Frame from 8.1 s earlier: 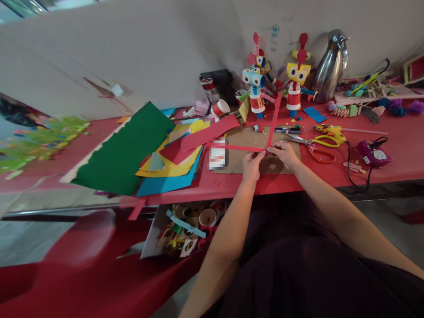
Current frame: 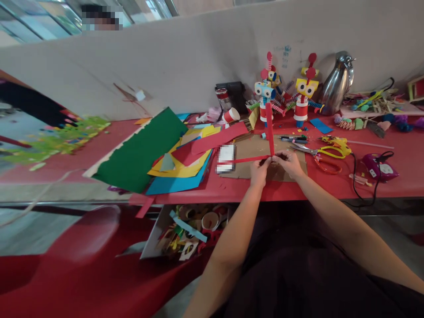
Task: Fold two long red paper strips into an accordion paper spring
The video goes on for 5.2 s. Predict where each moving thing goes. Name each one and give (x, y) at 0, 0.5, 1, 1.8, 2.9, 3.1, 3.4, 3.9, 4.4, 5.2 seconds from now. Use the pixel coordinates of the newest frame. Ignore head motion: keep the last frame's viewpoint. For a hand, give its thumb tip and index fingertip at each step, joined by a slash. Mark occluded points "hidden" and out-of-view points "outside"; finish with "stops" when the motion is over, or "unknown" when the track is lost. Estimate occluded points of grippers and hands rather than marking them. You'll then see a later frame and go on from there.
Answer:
right hand: (271, 157)/(271, 157) (273, 155)/(272, 157) (272, 157)/(271, 158) (272, 156)/(270, 158) (271, 157)/(273, 160) (271, 156)/(273, 160) (281, 147)/(281, 153) (270, 156)/(273, 159) (272, 155)/(274, 158) (269, 157)/(269, 158)

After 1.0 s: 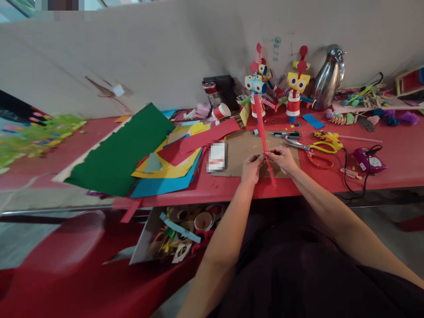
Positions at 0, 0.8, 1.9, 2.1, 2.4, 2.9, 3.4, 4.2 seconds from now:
right hand: (264, 153)/(264, 154) (264, 153)/(262, 155) (263, 154)/(265, 156) (263, 153)/(265, 157) (273, 144)/(274, 149) (262, 153)/(265, 156) (264, 152)/(266, 155) (261, 154)/(261, 155)

